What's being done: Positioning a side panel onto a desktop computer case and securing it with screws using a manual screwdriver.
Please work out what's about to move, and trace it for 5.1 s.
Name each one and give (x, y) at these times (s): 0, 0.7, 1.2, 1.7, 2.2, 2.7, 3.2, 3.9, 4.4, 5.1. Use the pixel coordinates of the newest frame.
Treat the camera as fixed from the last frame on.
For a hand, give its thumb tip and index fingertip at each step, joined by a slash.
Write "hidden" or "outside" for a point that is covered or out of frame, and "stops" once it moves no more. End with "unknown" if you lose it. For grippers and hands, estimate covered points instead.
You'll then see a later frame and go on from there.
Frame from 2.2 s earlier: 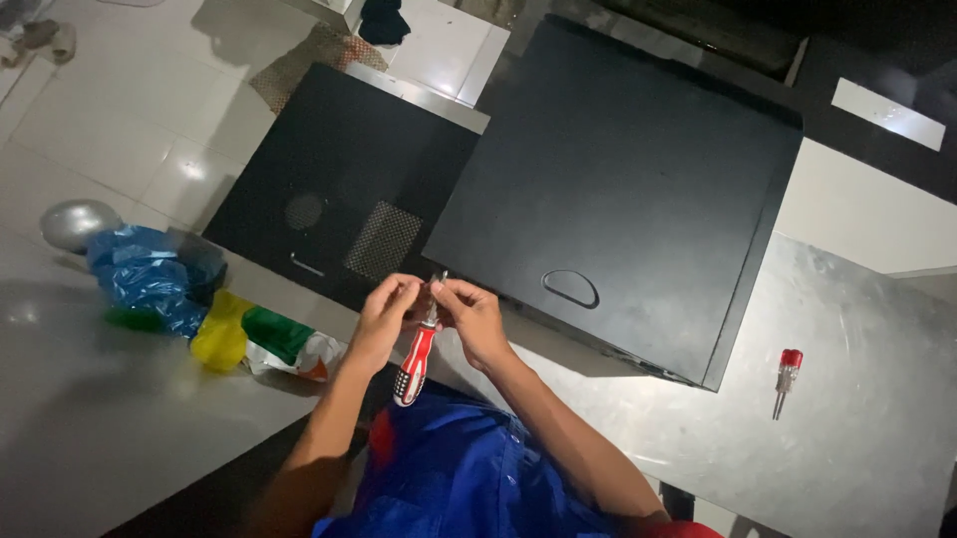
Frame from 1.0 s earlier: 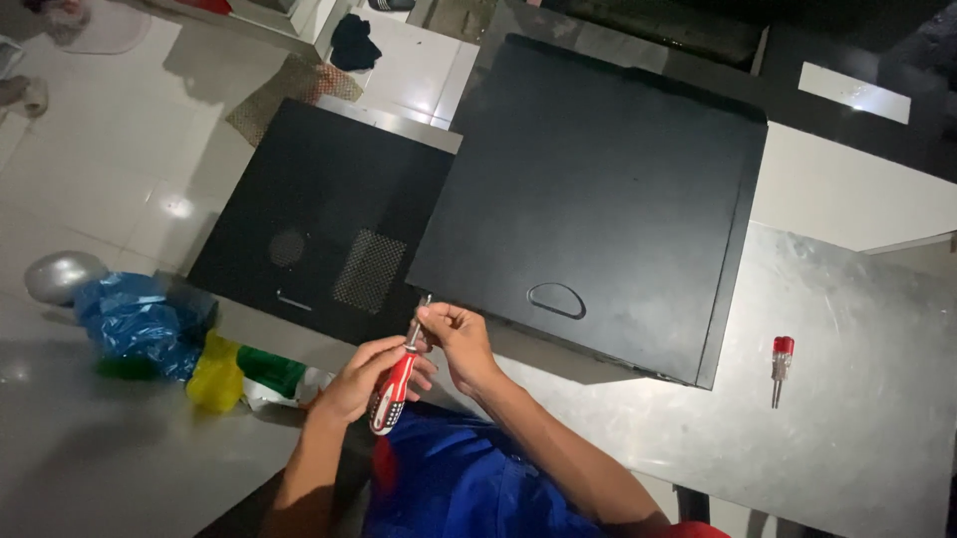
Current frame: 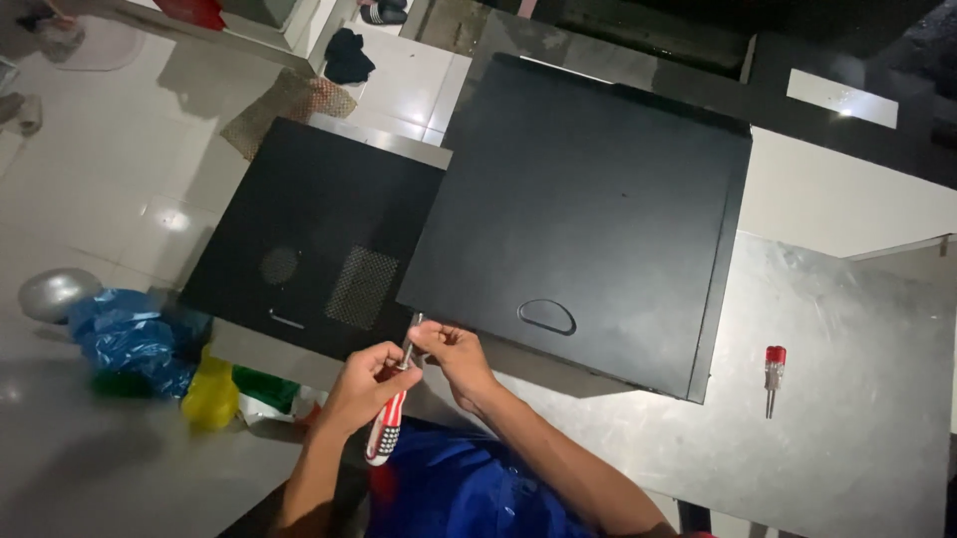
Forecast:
left hand: (421, 377)/(412, 374) (429, 377)/(420, 377) (415, 366)/(419, 366) (418, 360)/(430, 361) (416, 358)/(422, 365) (404, 347)/(414, 364) (408, 350)/(416, 363) (413, 355)/(419, 361) (408, 357)/(428, 369) (410, 358)/(427, 371)

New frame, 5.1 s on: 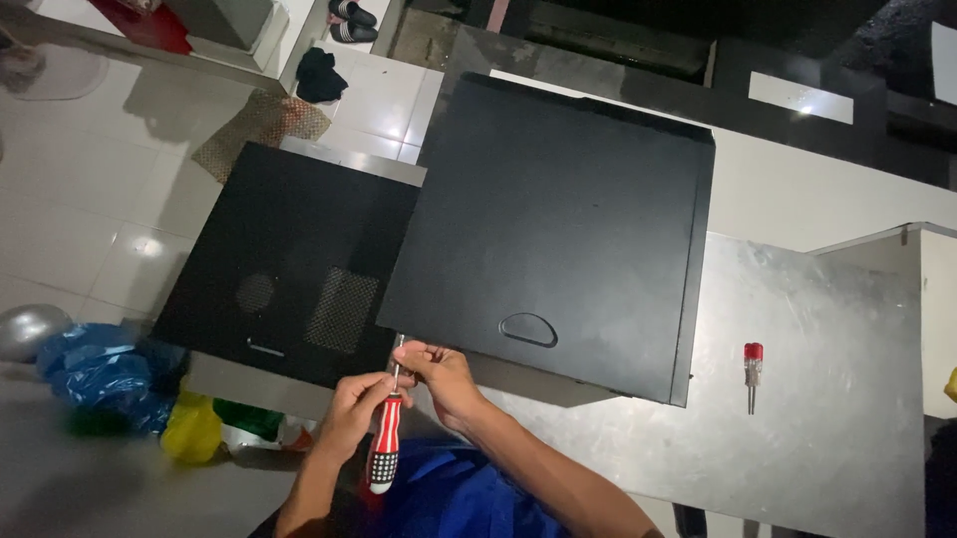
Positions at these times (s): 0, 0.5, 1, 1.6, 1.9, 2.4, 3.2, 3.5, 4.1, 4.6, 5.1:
left hand: (393, 381)/(412, 392) (403, 379)/(394, 401) (393, 379)/(408, 386) (390, 376)/(398, 390) (389, 379)/(406, 384) (392, 382)/(392, 394) (394, 380)/(408, 386) (396, 380)/(394, 395) (395, 375)/(400, 393) (389, 375)/(388, 394) (388, 384)/(387, 401)
right hand: (395, 355)/(399, 362) (395, 356)/(399, 360) (396, 354)/(394, 366) (393, 356)/(397, 362) (395, 353)/(391, 357) (394, 360)/(397, 362) (396, 357)/(395, 367) (392, 356)/(395, 363) (400, 340)/(397, 354) stops

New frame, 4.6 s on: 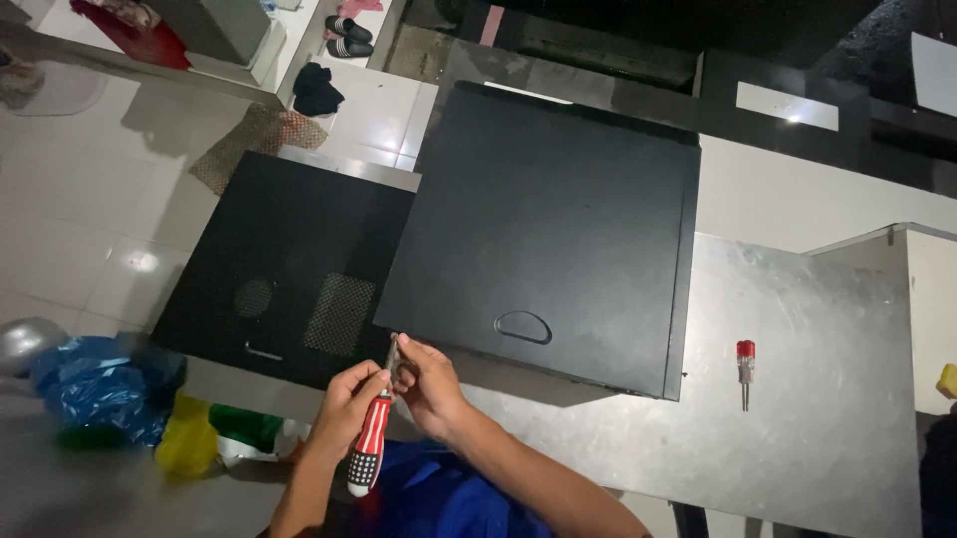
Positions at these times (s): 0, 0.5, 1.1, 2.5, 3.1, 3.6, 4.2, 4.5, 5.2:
red and white flag-pattern screwdriver: (377, 418) (375, 419) (370, 417) (417, 373) (734, 412) (750, 448) (723, 449) (725, 444) (726, 441)
left hand: (386, 375)/(385, 394) (385, 383)/(384, 401) (376, 381)/(376, 399) (403, 351)/(406, 362) (400, 346)/(391, 309) (405, 342)/(393, 307) stops
right hand: (398, 336)/(399, 354) (398, 336)/(392, 344) (400, 334)/(391, 342) (410, 399)/(414, 369) (744, 412)/(723, 393) (750, 435)/(753, 448) (714, 442)/(730, 442) (718, 441)/(735, 441) (713, 438)/(737, 438)

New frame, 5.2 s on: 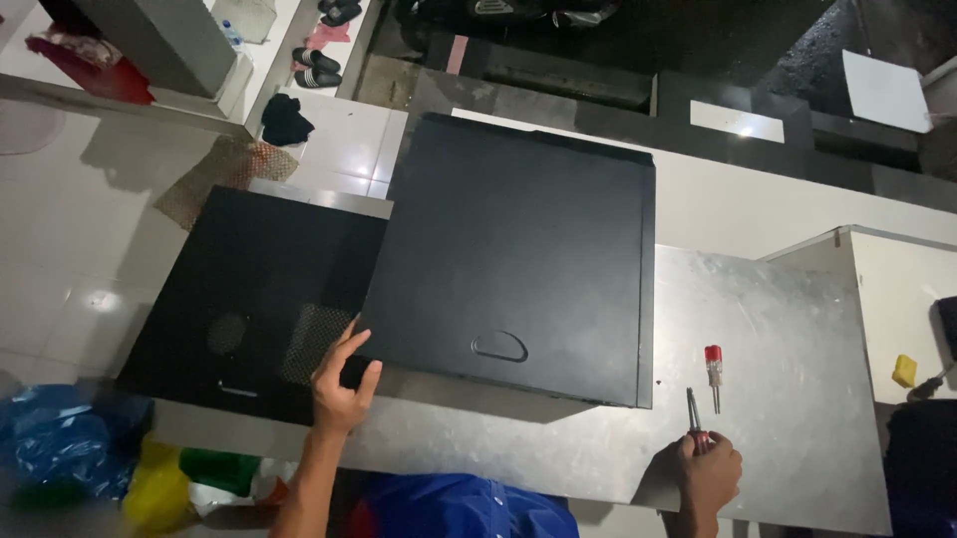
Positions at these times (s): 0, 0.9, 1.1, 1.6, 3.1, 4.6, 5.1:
red and white flag-pattern screwdriver: (701, 442) (721, 462) (726, 437) (488, 419) (369, 440) stops
left hand: (377, 361)/(366, 333) (379, 366)/(368, 336) (378, 364)/(370, 336) (366, 366)/(352, 342) (381, 368)/(381, 357) (382, 365)/(388, 364) (385, 362)/(385, 366)
right hand: (689, 441)/(712, 438) (714, 446)/(722, 441) (733, 427)/(748, 421) (484, 403)/(482, 390) (371, 417)/(372, 413) (370, 392)/(365, 410) (357, 394)/(364, 403)

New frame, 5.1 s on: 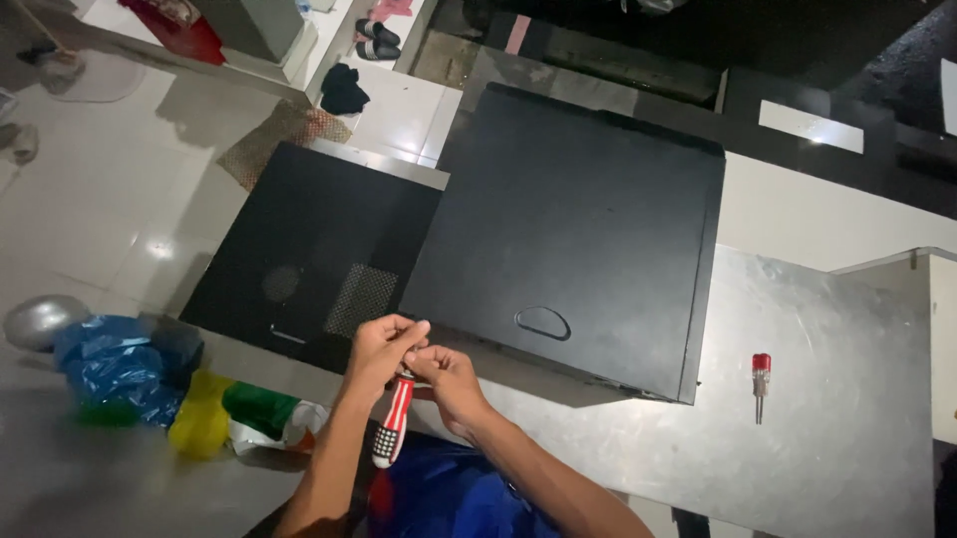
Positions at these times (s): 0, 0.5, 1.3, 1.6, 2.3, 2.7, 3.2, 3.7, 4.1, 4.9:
red and white flag-pattern screwdriver: (401, 399) (396, 402) (392, 401) (391, 400) (397, 399) (401, 401) (398, 401) (413, 399) (469, 409) (646, 429)
right hand: (399, 353)/(404, 363) (403, 351)/(404, 364) (402, 354)/(411, 363) (405, 354)/(416, 373) (408, 348)/(413, 361) (407, 350)/(408, 355) (407, 350)/(410, 356) (408, 349)/(408, 354) (445, 385)/(440, 387) (652, 396)/(637, 392)

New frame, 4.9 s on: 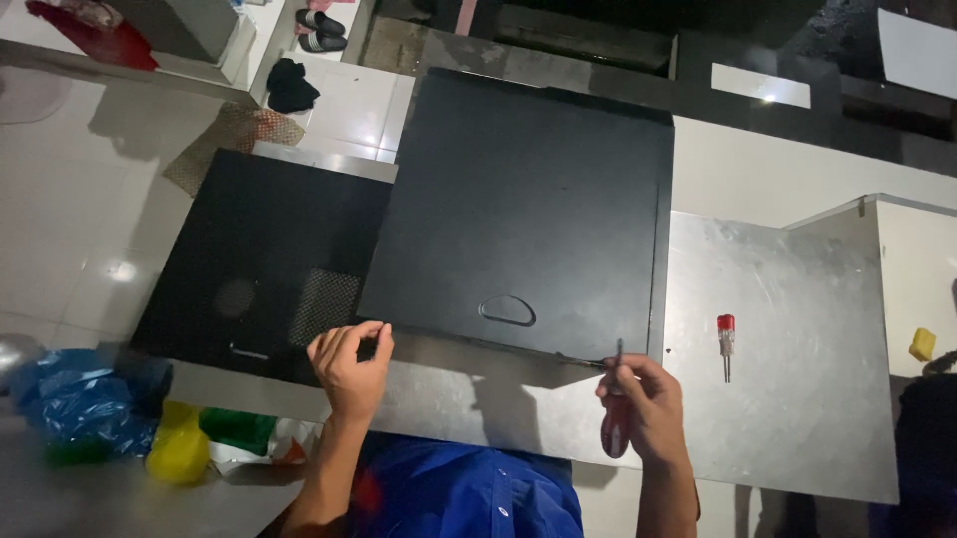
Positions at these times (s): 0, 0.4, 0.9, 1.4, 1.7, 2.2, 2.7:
red and white flag-pattern screwdriver: (618, 400) (622, 395) (647, 400) (694, 412) (704, 415) (703, 404) (706, 402)
left hand: (384, 327)/(382, 328) (383, 328)/(381, 329) (383, 327)/(381, 328) (385, 327)/(384, 328) (384, 327)/(383, 326) (388, 327)/(381, 326) (384, 324)/(359, 292)
right hand: (620, 367)/(607, 365) (631, 361)/(617, 361) (661, 364)/(653, 368) (709, 380)/(700, 378) (703, 381)/(704, 378) (692, 370)/(699, 367) (689, 374)/(700, 368)

